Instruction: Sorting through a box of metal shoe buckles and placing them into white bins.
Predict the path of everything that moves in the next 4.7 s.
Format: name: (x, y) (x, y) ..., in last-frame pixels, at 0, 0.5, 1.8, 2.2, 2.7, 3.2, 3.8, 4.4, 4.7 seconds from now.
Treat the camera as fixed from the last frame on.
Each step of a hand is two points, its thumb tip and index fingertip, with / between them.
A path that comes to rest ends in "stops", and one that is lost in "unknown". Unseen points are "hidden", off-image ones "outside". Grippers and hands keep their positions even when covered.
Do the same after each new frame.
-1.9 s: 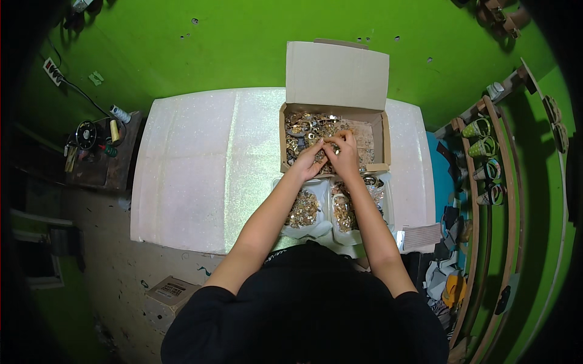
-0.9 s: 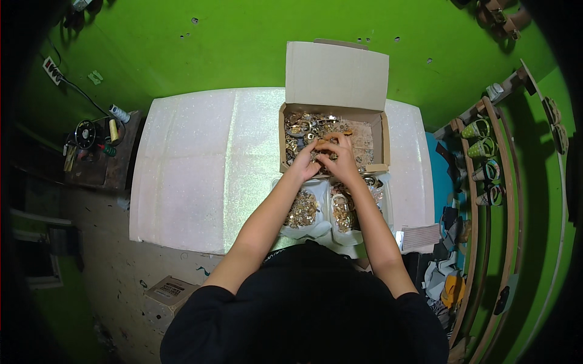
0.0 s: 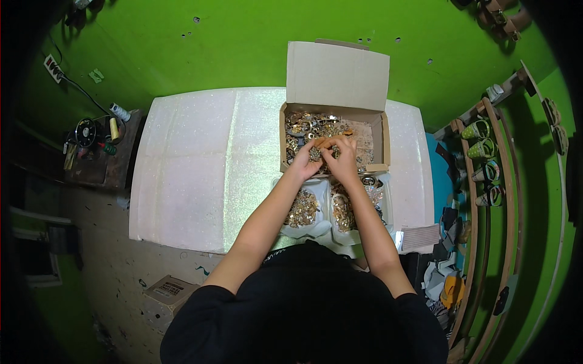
handful of small metal buckles: (315, 154) (314, 151) (304, 147) stops
left hand: (314, 139)/(324, 139) (312, 134)/(321, 134) (302, 133)/(314, 132) (300, 133)/(313, 132) (301, 133)/(311, 133) (298, 134)/(312, 135) (301, 136)/(314, 138) (301, 135)/(317, 135) (302, 134)/(317, 133)
right hand: (325, 151)/(329, 146) (329, 151)/(328, 145) (309, 154)/(311, 149) (314, 145)/(314, 144) (320, 157)/(318, 156) (312, 156)/(312, 147) (320, 143)/(321, 137) (317, 170)/(317, 166) (321, 166)/(320, 159)

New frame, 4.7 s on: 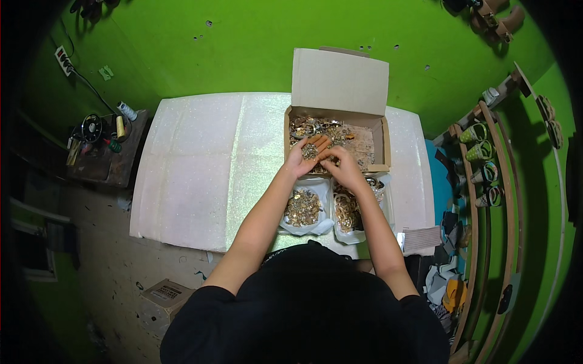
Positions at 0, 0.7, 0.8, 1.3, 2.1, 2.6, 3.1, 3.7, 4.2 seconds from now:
right hand: (324, 165)/(324, 159) (325, 143)/(326, 136) (324, 143)/(325, 135) (322, 145)/(322, 140) (324, 143)/(323, 138) (322, 141)/(323, 136) (321, 144)/(323, 139) (325, 141)/(327, 137) (327, 143)/(328, 139)

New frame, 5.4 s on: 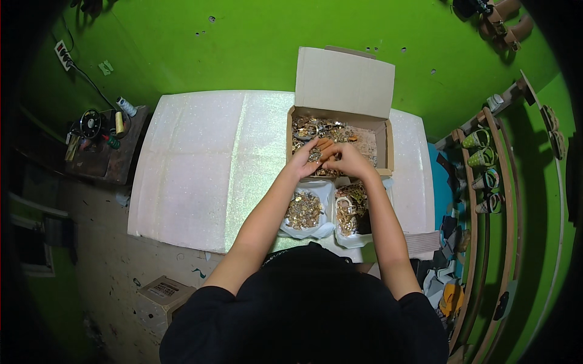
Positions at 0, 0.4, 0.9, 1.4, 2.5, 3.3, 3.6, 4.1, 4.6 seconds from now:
right hand: (328, 172)/(326, 165) (321, 151)/(319, 144) (325, 143)/(328, 141) (335, 142)/(335, 140) (333, 153)/(334, 148) (315, 149)/(316, 146) (317, 149)/(318, 146) (317, 146)/(318, 142) (316, 157)/(316, 150)

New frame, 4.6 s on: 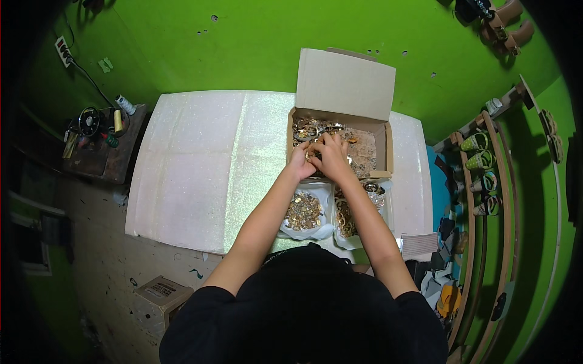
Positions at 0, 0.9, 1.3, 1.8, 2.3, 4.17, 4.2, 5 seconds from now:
right hand: (314, 159)/(314, 151) (321, 165)/(318, 166) (319, 195)/(314, 195) (312, 157)/(309, 148) (317, 151)/(318, 147) (321, 149)/(319, 142) (322, 148)/(320, 141) (324, 144)/(327, 140)

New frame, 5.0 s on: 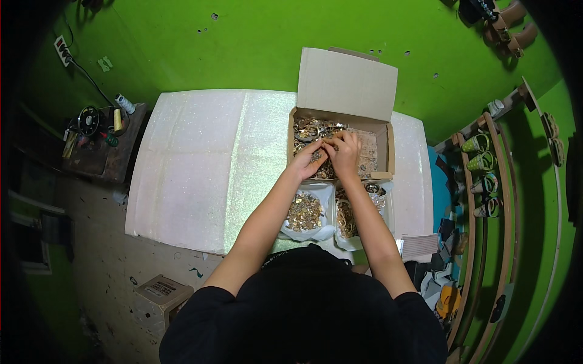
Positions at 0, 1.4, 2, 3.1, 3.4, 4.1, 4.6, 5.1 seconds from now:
right hand: (327, 144)/(330, 141) (327, 171)/(328, 162) (315, 201)/(316, 199) (327, 144)/(330, 140) (330, 143)/(333, 142) (333, 147)/(335, 143) (324, 173)/(324, 169) (332, 146)/(334, 142)

